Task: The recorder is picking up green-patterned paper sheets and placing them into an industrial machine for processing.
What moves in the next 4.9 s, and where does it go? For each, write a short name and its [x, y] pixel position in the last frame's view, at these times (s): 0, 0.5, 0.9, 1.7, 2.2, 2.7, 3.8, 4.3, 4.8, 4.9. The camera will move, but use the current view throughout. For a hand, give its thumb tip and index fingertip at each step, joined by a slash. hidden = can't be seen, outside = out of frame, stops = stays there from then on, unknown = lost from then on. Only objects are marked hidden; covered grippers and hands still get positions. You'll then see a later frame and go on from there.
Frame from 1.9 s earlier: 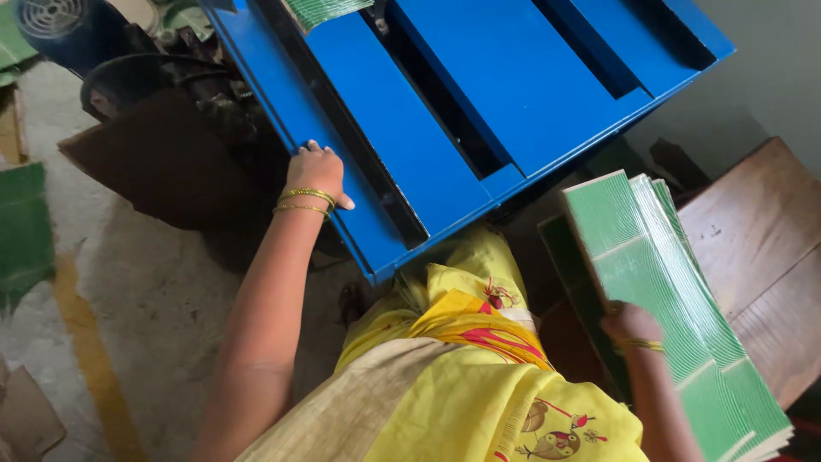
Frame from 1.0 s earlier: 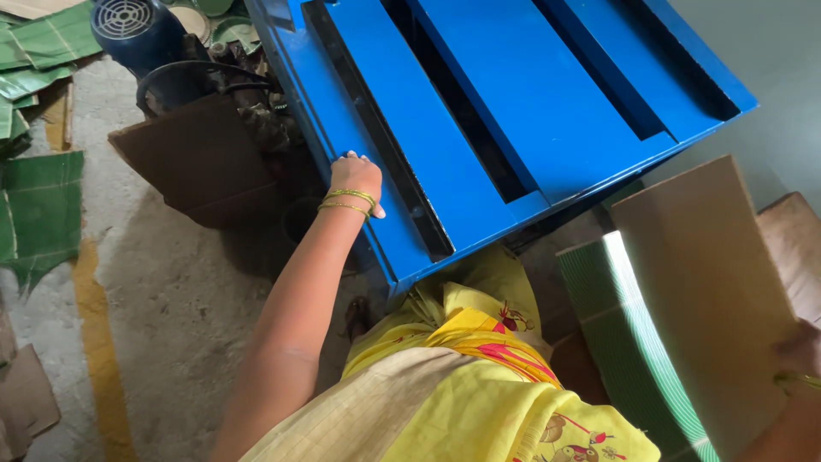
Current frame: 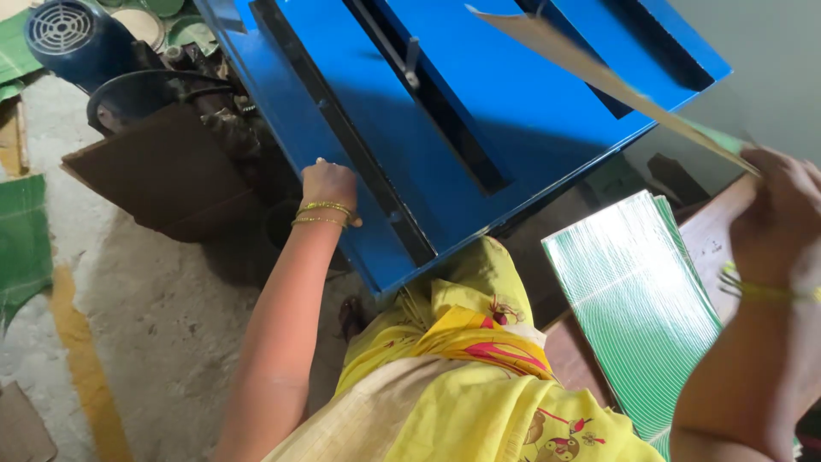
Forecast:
green leaf-patterned paper sheet: [629, 96] [493, 39] [463, 74] [392, 54] [392, 54] [392, 54] hidden hidden hidden hidden
green leaf-patterned paper sheet: [641, 321] [641, 321] [641, 321] [685, 298] [684, 296] [678, 275] [663, 301] [684, 286] [672, 188] [665, 138]
left hand: [356, 225]/[337, 191] [354, 228]/[333, 178] [350, 223]/[330, 178] [352, 203]/[320, 148] [362, 200]/[329, 145] [353, 213]/[329, 180] [345, 224]/[321, 202] [347, 222]/[325, 200] [351, 222]/[333, 189] [351, 222]/[335, 188]
right hand: [758, 181]/[736, 154] [528, 80]/[502, 56] [520, 130]/[489, 102] [580, 317]/[627, 298] [594, 303]/[597, 296] [743, 280]/[754, 276] [721, 324]/[744, 298] [750, 318]/[767, 293] unknown

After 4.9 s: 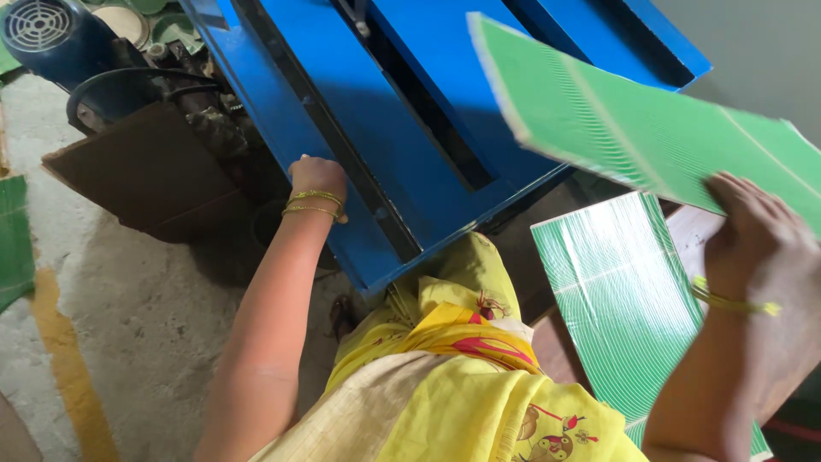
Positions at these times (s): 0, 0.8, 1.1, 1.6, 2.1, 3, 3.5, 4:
green leaf-patterned paper sheet: [661, 135] [466, 33] [457, 48] [409, 65] stops
green leaf-patterned paper sheet: [629, 314] [629, 314] [629, 314] [629, 314] [652, 286] [669, 296] [676, 300] [680, 295]
left hand: [344, 223]/[327, 189] [338, 216]/[326, 189] [338, 197]/[329, 185] [339, 204]/[312, 158] [341, 199]/[311, 166] [339, 220]/[319, 192] stops
right hand: [744, 215]/[715, 194] [509, 73]/[482, 54] [507, 114]/[476, 86] [563, 190]/[542, 161] [564, 300]/[611, 280] unknown

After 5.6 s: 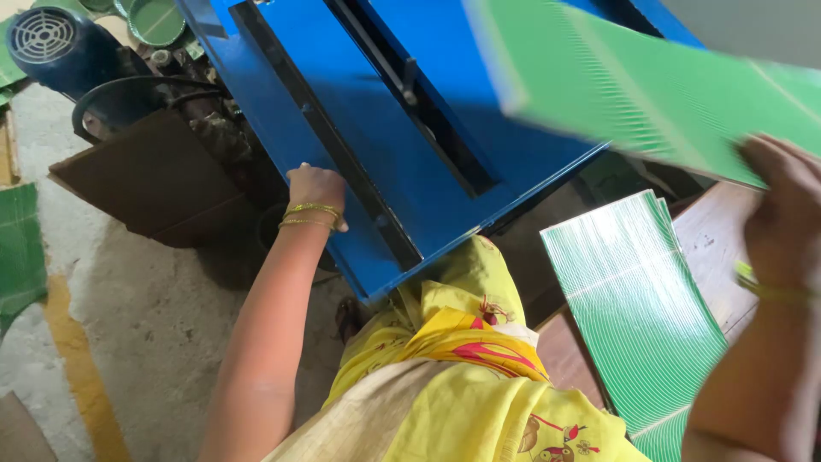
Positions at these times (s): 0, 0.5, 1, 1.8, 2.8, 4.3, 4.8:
green leaf-patterned paper sheet: [673, 96] [466, 54] [466, 86] [416, 78] [416, 78] hidden hidden
green leaf-patterned paper sheet: [635, 321] [635, 321] [635, 321] [680, 307] [676, 297] [665, 308] [662, 255]
left hand: [344, 231]/[323, 195] [338, 227]/[320, 199] [332, 222]/[315, 196] [343, 210]/[313, 182] [341, 222]/[318, 196] [332, 236]/[315, 194] [339, 233]/[305, 160]
right hand: [741, 169]/[720, 136] [518, 97]/[493, 73] [520, 143]/[498, 112] [565, 316]/[619, 300] [736, 314]/[742, 310] [723, 323]/[737, 311] unknown

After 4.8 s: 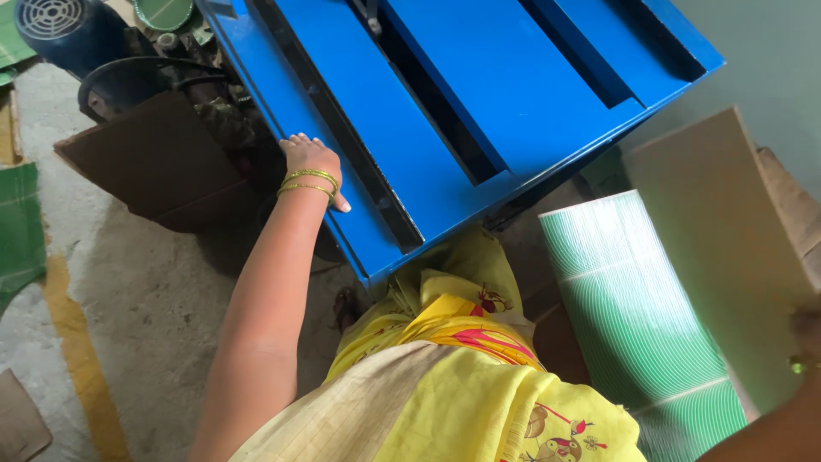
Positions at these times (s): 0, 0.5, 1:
green leaf-patterned paper sheet: [667, 229] [673, 46] [459, 37]
left hand: [346, 213]/[315, 140] [348, 214]/[326, 157] [340, 207]/[323, 157]

